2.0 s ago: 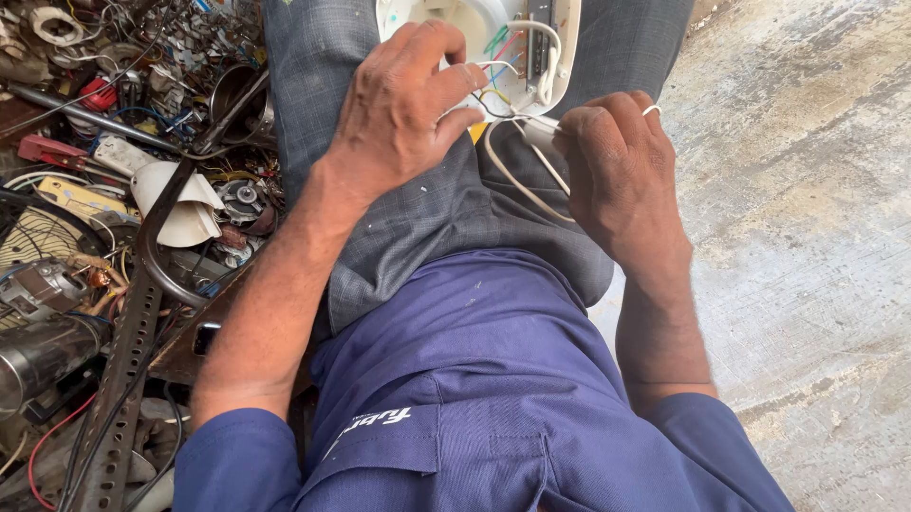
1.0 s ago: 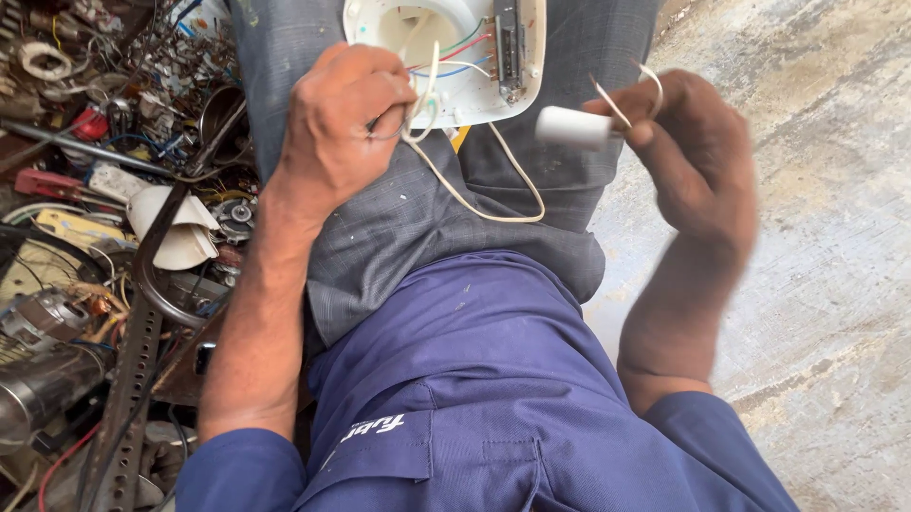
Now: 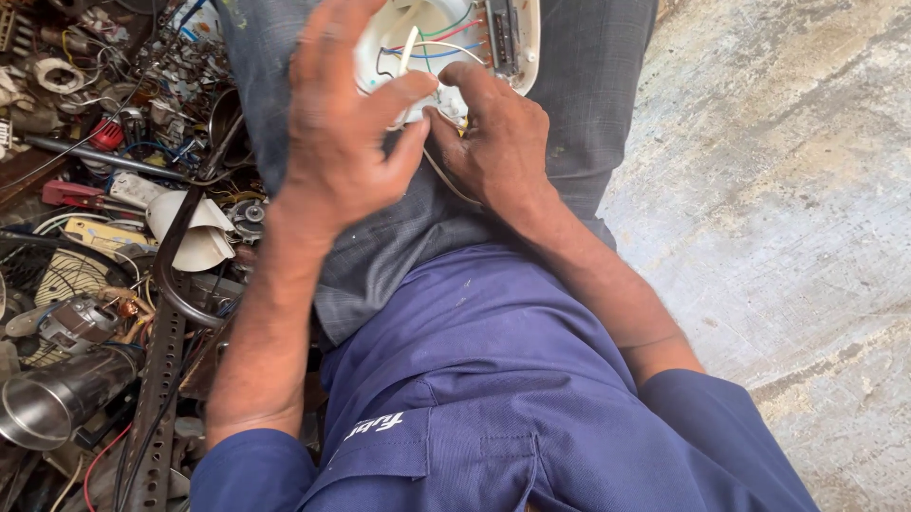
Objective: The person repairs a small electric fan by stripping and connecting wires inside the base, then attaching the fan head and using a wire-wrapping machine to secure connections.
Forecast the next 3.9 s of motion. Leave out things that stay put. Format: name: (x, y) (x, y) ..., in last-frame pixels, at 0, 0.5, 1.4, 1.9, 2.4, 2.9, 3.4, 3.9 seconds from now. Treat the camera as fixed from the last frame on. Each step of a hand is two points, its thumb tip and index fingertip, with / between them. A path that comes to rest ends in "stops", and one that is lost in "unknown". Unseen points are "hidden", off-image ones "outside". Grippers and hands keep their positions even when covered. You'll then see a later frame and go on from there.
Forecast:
white cylindrical capacitor: (450, 104) (399, 120) (274, 161) outside stops
left hand: (422, 120)/(424, 77) (401, 99)/(402, 102) (319, 180)/(263, 133) outside (16, 28)/outside outside (221, 35)/outside outside
right hand: (432, 108)/(449, 72) (458, 99)/(467, 85) outside outside (591, 399)/(558, 387) outside (656, 4)/outside outside

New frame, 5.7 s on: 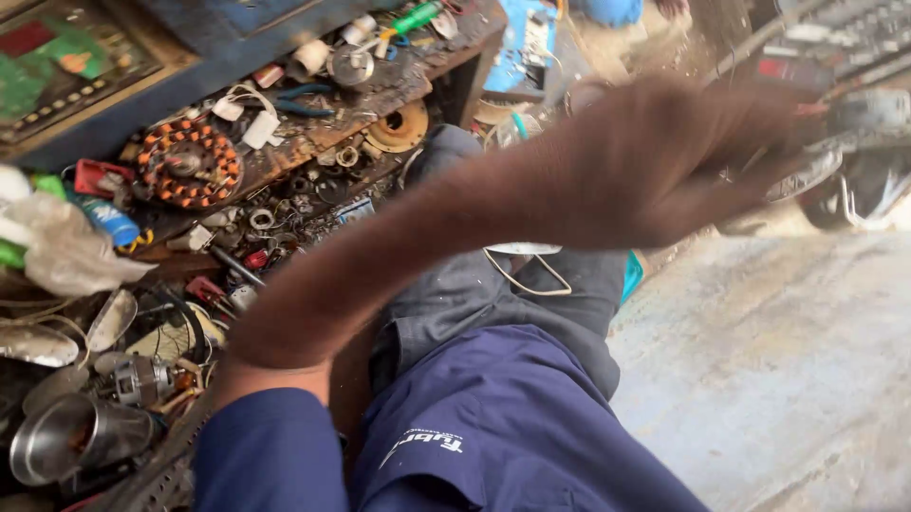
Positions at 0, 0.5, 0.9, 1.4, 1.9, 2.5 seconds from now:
black test lead wires: hidden (587, 297) (347, 176) (690, 62) (599, 121) (663, 62)
left hand: (723, 194)/(754, 124) (306, 246)/(307, 240) (278, 242)/(278, 233) (677, 70)/(692, 48) (570, 107)/(579, 113) (550, 52)/(567, 50)

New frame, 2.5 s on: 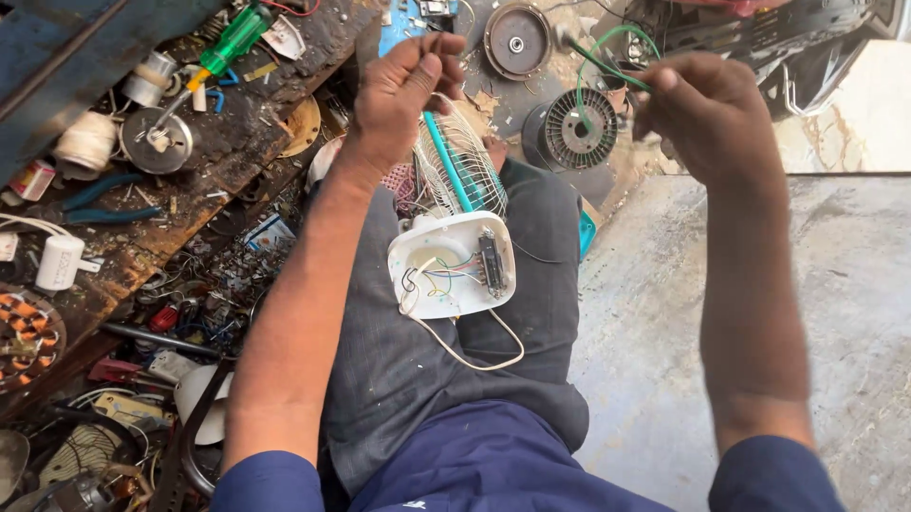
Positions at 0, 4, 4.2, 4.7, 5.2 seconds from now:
black test lead wires: (598, 64) hidden (386, 329) (517, 284) (514, 298)
left hand: (445, 62)/(468, 50) (215, 220)/(212, 224) (374, 338)/(367, 343) (425, 331)/(423, 331) (420, 324)/(419, 327)
right hand: (654, 78)/(637, 82) (585, 293)/(587, 290) (533, 299)/(529, 298) (557, 295)/(547, 293) (541, 310)/(540, 310)

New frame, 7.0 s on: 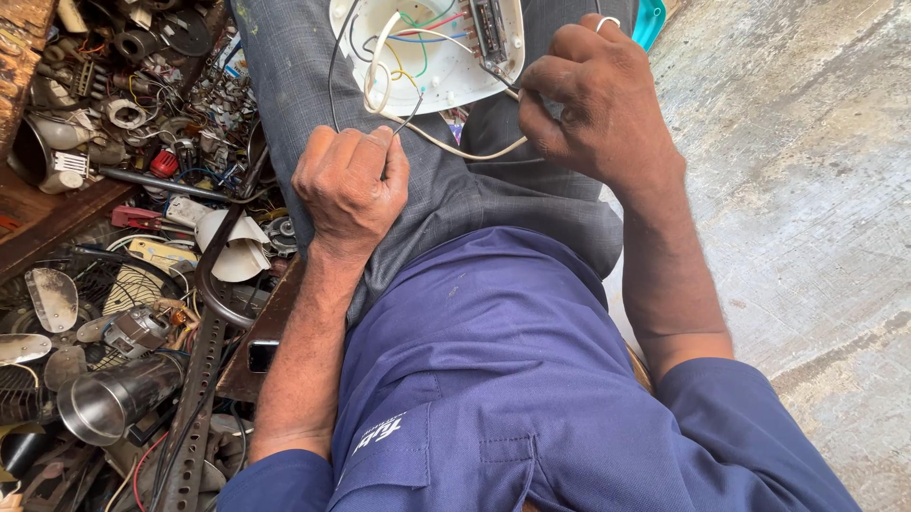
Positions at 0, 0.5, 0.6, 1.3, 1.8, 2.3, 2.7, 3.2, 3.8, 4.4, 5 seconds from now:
black test lead wires: (501, 80) (501, 69) (501, 67) (469, 105) (473, 107) (495, 81) (497, 76) (496, 77) (500, 78) (499, 64) (493, 51)
left hand: (392, 136)/(387, 134) (391, 136)/(387, 136) (391, 136)/(388, 138) (392, 129)/(382, 126) (397, 131)/(389, 123) (393, 126)/(387, 128) (381, 123)/(373, 129) (317, 60)/(317, 74) (312, 55)/(308, 70) stops
right hand: (534, 95)/(536, 94) (532, 88)/(534, 85) (532, 90)/(534, 87) (505, 130)/(510, 117) (507, 131)/(507, 113) (525, 101)/(530, 93) (532, 100)/(535, 89) (530, 100)/(536, 91) (532, 97)/(538, 90) (523, 85)/(531, 79) (518, 71)/(530, 70)

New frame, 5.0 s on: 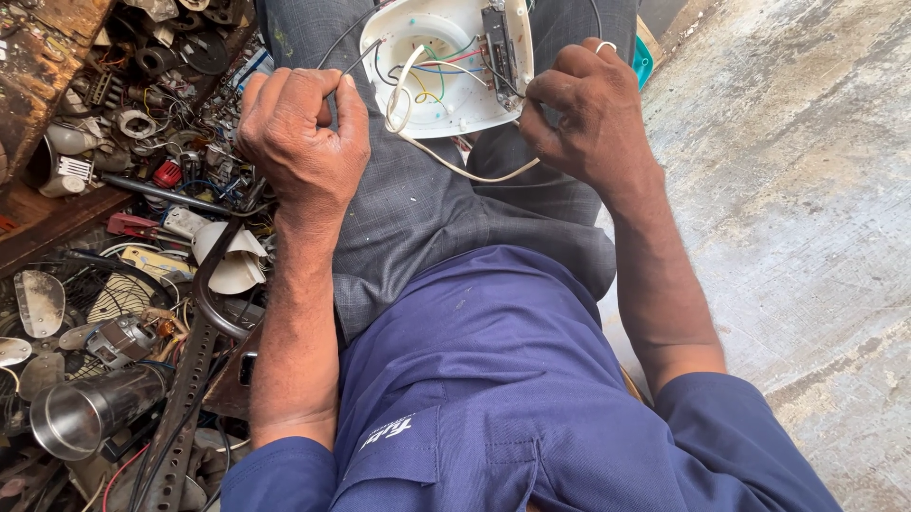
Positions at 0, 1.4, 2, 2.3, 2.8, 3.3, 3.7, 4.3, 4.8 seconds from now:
black test lead wires: (508, 85) (511, 94) (507, 92) (500, 92) (497, 90) (495, 88) (497, 91) (507, 111) (507, 112)
left hand: (341, 78)/(337, 91) (418, 140)/(414, 137) (420, 136)/(412, 132) (404, 141)/(404, 144) (397, 124)/(393, 117) stops
right hand: (528, 104)/(539, 104) (529, 109)/(537, 105) (527, 114)/(533, 106) (519, 112)/(534, 112) (520, 121)/(532, 114) (517, 117)/(529, 110) (517, 113)/(528, 108) (528, 136)/(535, 129) (529, 136)/(538, 130)

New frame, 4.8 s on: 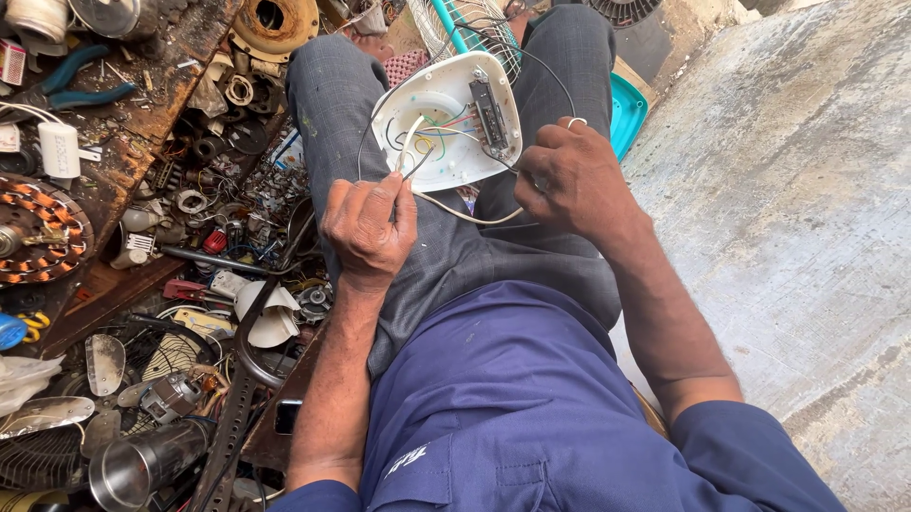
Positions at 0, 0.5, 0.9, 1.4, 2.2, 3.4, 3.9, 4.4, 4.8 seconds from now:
black test lead wires: (501, 162) (501, 154) (497, 151) (495, 148) (446, 30) (158, 75) (319, 203) (551, 278) (644, 308)
left hand: (405, 178)/(397, 174) (403, 179)/(395, 175) (419, 184)/(416, 194) (421, 184)/(417, 191) (446, 86)/(441, 65) outside (335, 198)/(343, 198) (381, 141)/(370, 120) (362, 120)/(330, 82)
right hand: (524, 180)/(532, 175) (518, 173)/(527, 165) (520, 171)/(528, 164) (518, 169)/(531, 165) (472, 78)/(459, 51) unknown

